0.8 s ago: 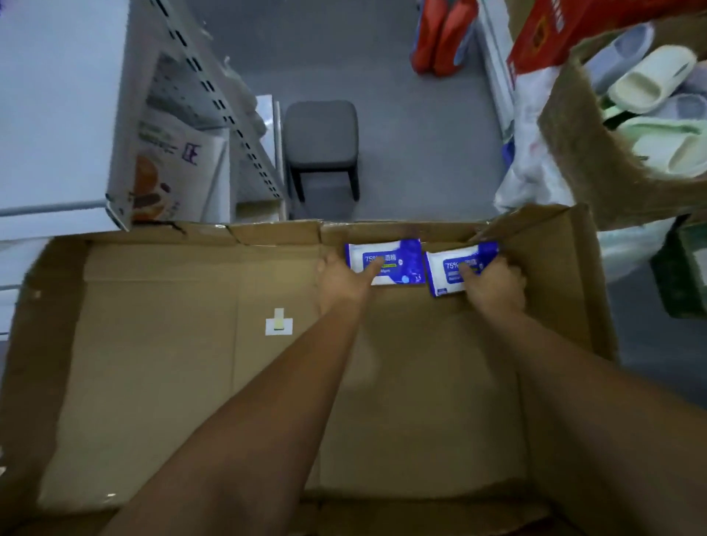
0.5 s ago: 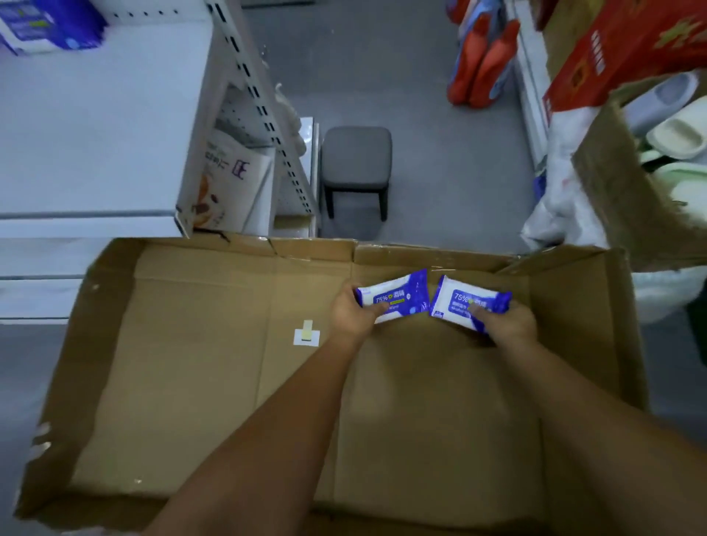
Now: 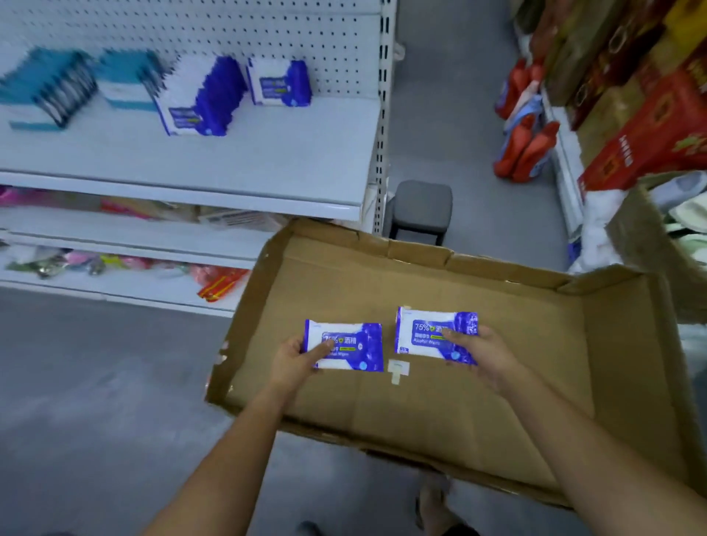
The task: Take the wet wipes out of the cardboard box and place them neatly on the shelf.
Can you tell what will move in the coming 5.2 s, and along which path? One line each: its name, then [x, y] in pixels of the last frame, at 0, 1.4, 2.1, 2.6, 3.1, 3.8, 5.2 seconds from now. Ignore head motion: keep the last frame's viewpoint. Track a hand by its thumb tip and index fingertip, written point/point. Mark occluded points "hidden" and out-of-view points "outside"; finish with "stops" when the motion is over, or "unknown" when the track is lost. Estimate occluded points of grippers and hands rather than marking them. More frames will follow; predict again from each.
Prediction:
blue and white wet wipes pack: [344, 346] [82, 199] [124, 145] [191, 120] [249, 91] [279, 92] [285, 89]
blue and white wet wipes pack: [436, 335] [160, 174] [194, 88] [252, 63] [254, 60] hidden hidden
left hand: [332, 345]/[329, 346] [72, 195]/[60, 183] [111, 144]/[114, 135] [181, 124]/[181, 109] [243, 101]/[235, 86] [284, 96]/[252, 82] [280, 95]/[275, 67]
right hand: [441, 336]/[441, 331] [202, 180]/[222, 174] [237, 115]/[240, 102] [280, 89]/[283, 78] [300, 69]/[313, 74] [287, 98]/[305, 82] [296, 95]/[305, 65]

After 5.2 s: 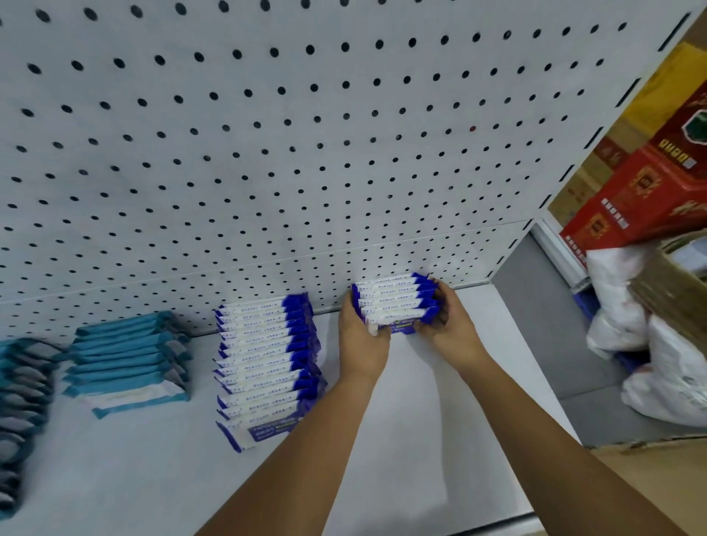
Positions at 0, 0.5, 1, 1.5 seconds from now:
long row of blue and white wipes packs: [268, 368] [268, 368] [274, 355] [270, 359]
left hand: [388, 327]/[368, 290] [293, 505]/[239, 420] [285, 417]/[239, 332] [272, 434]/[216, 325]
right hand: [415, 324]/[422, 286] [324, 472]/[369, 361] [277, 432]/[297, 326] [279, 424]/[303, 314]

